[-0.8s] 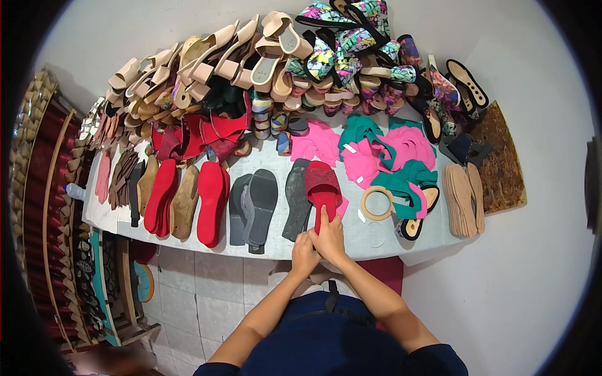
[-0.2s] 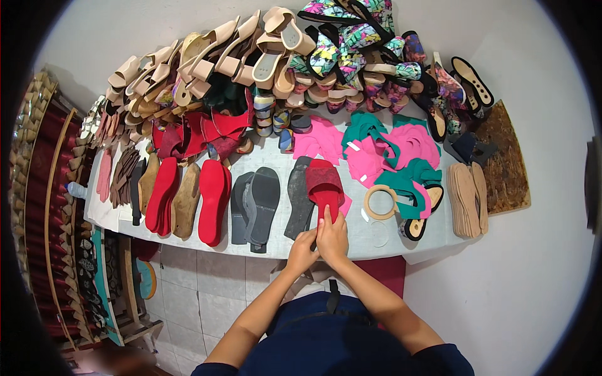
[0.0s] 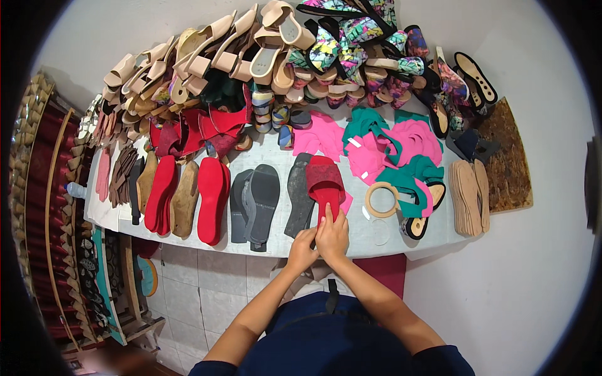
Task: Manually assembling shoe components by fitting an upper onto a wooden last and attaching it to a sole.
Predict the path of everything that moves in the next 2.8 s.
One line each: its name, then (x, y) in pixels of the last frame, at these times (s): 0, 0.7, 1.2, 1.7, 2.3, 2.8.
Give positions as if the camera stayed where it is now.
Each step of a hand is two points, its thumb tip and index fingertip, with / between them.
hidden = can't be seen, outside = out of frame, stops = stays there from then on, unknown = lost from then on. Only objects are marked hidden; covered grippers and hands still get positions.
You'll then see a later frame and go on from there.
left hand: (322, 245)/(320, 229) (323, 235)/(319, 227) (325, 237)/(318, 229) (319, 199)/(310, 195) (333, 235)/(322, 233) (327, 232)/(323, 230)
right hand: (324, 219)/(330, 204) (337, 203)/(344, 193) (340, 207)/(348, 192) (332, 206)/(338, 204) (332, 209)/(329, 208) (340, 198)/(331, 200)

